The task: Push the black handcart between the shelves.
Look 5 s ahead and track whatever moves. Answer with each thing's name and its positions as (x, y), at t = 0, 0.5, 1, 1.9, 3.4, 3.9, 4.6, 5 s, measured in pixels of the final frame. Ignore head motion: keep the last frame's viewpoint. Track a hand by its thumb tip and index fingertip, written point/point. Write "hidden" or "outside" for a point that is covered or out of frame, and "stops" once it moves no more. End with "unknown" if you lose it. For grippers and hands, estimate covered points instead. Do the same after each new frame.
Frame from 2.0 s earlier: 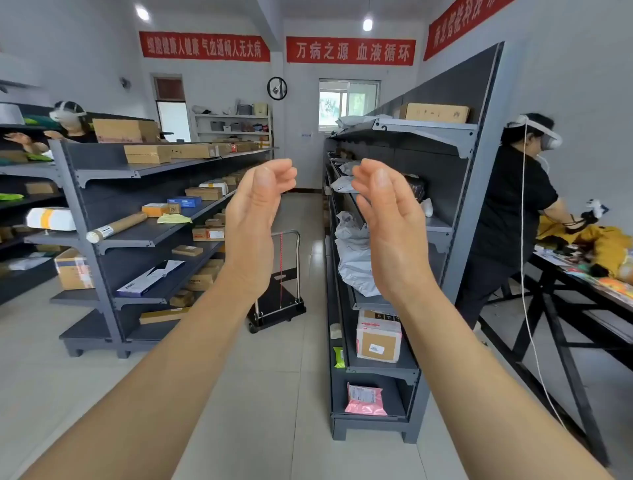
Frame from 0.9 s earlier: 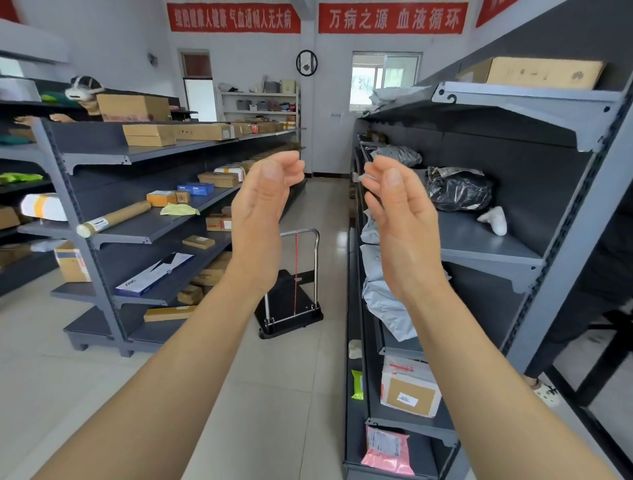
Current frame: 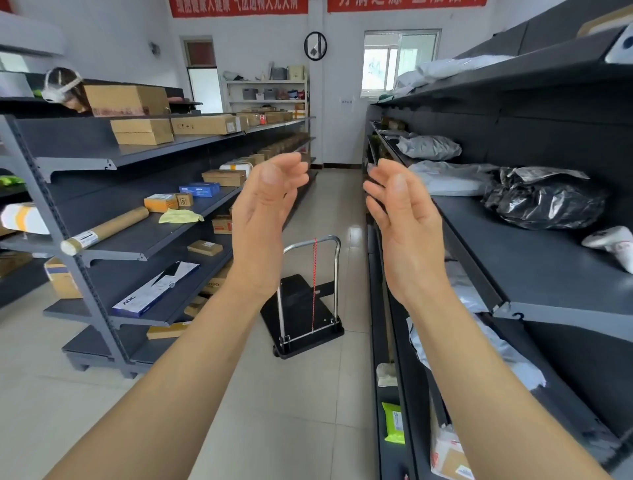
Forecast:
left hand: (286, 165)/(305, 161) (314, 152)/(319, 154) (289, 143)/(298, 144) (265, 141)/(275, 145) (288, 176)/(295, 179) (294, 205)/(296, 209) (298, 242)/(300, 241) (297, 247)/(302, 243)
right hand: (393, 174)/(375, 161) (384, 161)/(370, 157) (343, 148)/(337, 145) (297, 145)/(299, 145) (312, 177)/(312, 175) (307, 206)/(310, 204) (314, 237)/(315, 238) (317, 240)/(316, 239)

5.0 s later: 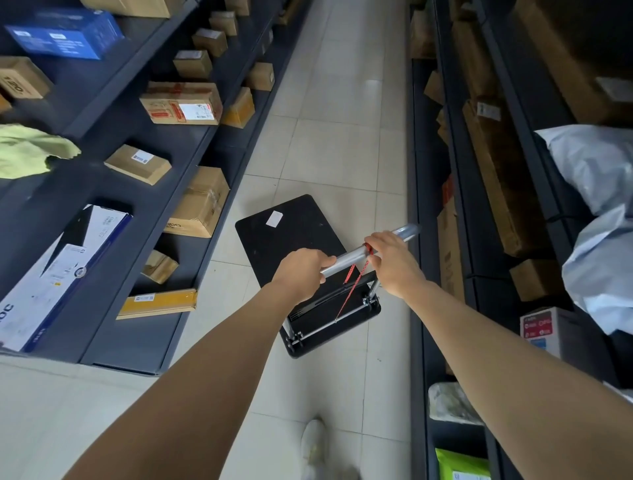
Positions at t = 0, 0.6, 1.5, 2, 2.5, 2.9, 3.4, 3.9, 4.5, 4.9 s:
black handcart with metal handle: (311, 274) (316, 288) (322, 304) (321, 299) (323, 289) (323, 278) (322, 260) (322, 245) (324, 223) (326, 215)
left hand: (319, 273)/(331, 253) (307, 315)/(319, 295) (272, 361)/(298, 331) (266, 330)/(280, 312) (262, 306)/(285, 288) (263, 274)/(287, 259) (272, 233)/(284, 224) (272, 198)/(281, 192) (272, 154)/(281, 153) (276, 137)/(287, 137)
right hand: (369, 252)/(365, 243) (363, 299)/(359, 290) (362, 341)/(346, 329) (331, 330)/(337, 325) (334, 306)/(338, 305) (332, 274)/(336, 276) (326, 235)/(329, 238) (326, 201)/(327, 205) (319, 162)/(325, 166) (327, 144)/(330, 149)

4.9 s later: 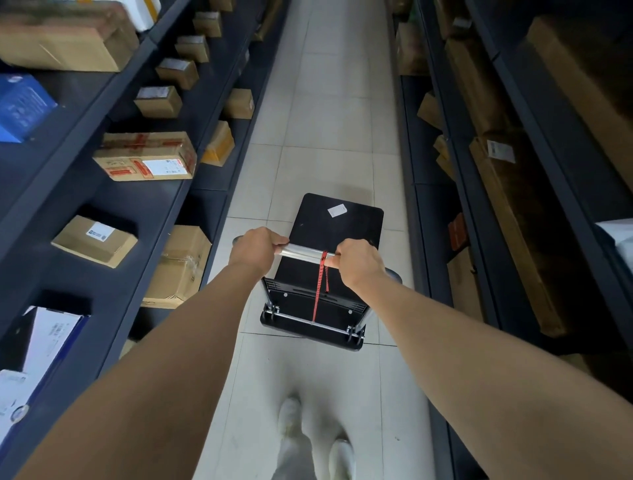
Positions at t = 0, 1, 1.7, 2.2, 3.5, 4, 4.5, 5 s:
black handcart with metal handle: (324, 269) (325, 200) (370, 165) (382, 145) (376, 81) (383, 63) (374, 44) (369, 27)
left hand: (268, 244)/(282, 238) (290, 177)/(297, 173) (351, 150)/(345, 153) (376, 129)/(365, 135) (368, 70)/(358, 77) (377, 51)/(367, 59) (369, 31)/(360, 39) (365, 16)/(357, 24)
right hand: (338, 260)/(342, 262) (349, 192)/(346, 193) (400, 167)/(393, 158) (414, 137)/(415, 136) (403, 74)/(403, 75) (411, 57)/(409, 57) (396, 38)/(398, 40) (395, 23)/(394, 24)

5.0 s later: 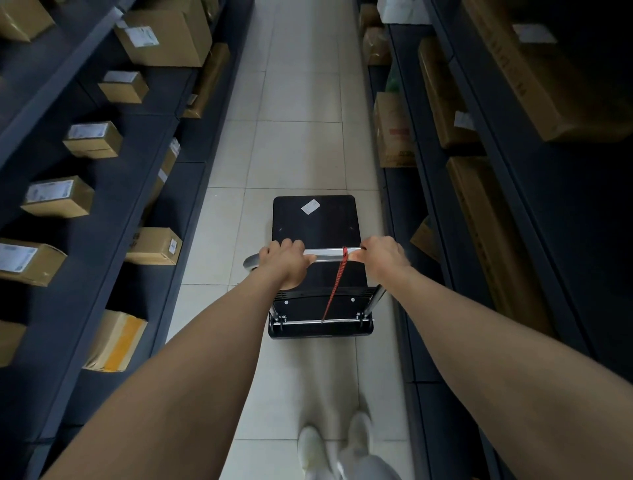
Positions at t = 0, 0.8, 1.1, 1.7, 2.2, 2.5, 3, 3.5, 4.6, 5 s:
black handcart with metal handle: (318, 266) (333, 193) (334, 177) (317, 140) (311, 120) (313, 107) (324, 85) (328, 73) (311, 45) (314, 32)
left hand: (309, 251)/(297, 252) (325, 178)/(313, 185) (325, 162)/(314, 169) (306, 127)/(297, 135) (300, 107)/(292, 114) (302, 95)/(294, 104) (314, 74)/(306, 82) (321, 59)/(313, 69) (307, 30)/(299, 40) (308, 18)/(301, 28)
right hand: (369, 260)/(366, 254) (367, 184)/(370, 182) (365, 166)/(367, 167) (348, 134)/(348, 132) (343, 114)/(340, 112) (341, 100)/(340, 100) (347, 77)/(349, 79) (350, 66)/(352, 68) (337, 40)/(336, 42) (334, 30)/(336, 29)

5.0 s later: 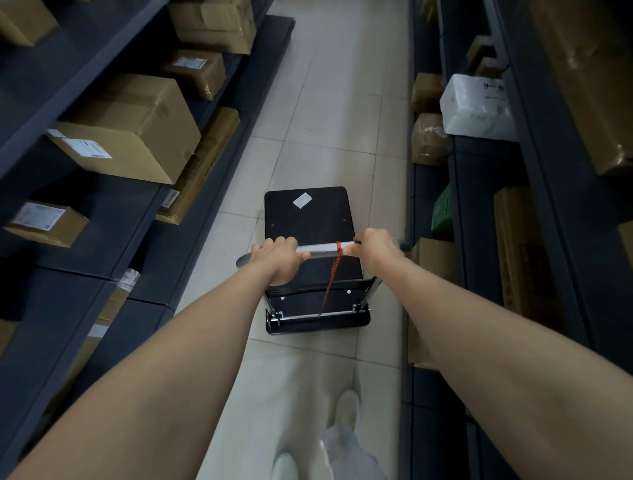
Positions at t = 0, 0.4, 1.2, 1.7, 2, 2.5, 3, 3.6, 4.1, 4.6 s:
black handcart with metal handle: (314, 261) (326, 229) (310, 187) (292, 158) (285, 145) (280, 128) (285, 108) (287, 92) (276, 76) (270, 63)
left hand: (304, 246)/(291, 252) (316, 215)/(304, 222) (296, 174)/(287, 183) (279, 145)/(272, 153) (274, 130)/(267, 139) (267, 113)/(261, 122) (271, 94)/(265, 103) (274, 81)/(268, 90) (264, 65)/(259, 73) (259, 51)/(255, 61)
right hand: (354, 252)/(357, 252) (363, 222)/(365, 218) (353, 182)/(345, 177) (331, 155)/(326, 151) (324, 141)/(319, 138) (316, 121)/(311, 121) (316, 103)/(312, 102) (318, 85)/(313, 86) (305, 70)/(301, 72) (298, 57)/(294, 60)

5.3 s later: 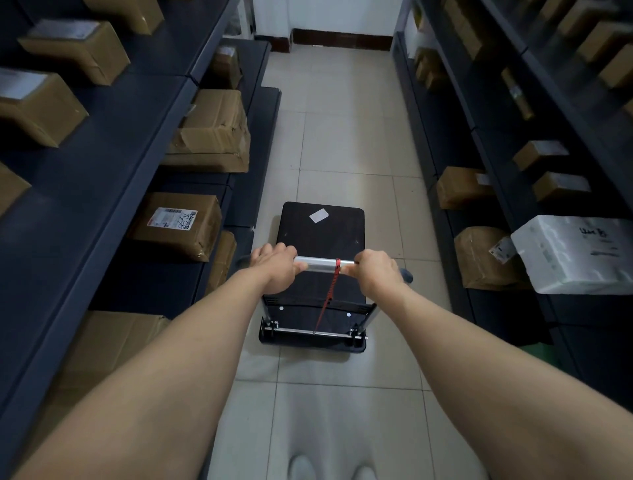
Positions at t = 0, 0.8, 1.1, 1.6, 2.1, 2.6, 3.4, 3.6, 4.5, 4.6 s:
black handcart with metal handle: (318, 277) (324, 223) (333, 207) (337, 186) (330, 156) (323, 126) (346, 96) (351, 90) (336, 62) (334, 59)
left hand: (302, 256)/(292, 261) (305, 205)/(297, 211) (314, 191)/(306, 198) (320, 169)/(313, 177) (314, 140)/(307, 148) (311, 111)/(304, 119) (334, 85)/(327, 93) (341, 80)/(334, 89) (323, 53)/(317, 61) (321, 50)/(315, 59)
right hand: (368, 276)/(358, 270) (365, 219)/(355, 217) (373, 203)/(363, 201) (375, 180)/(366, 179) (365, 151)/(356, 151) (354, 123)/(349, 123) (375, 90)/(368, 92) (383, 83)/(376, 86) (358, 56)/(355, 59) (355, 54)/(352, 57)

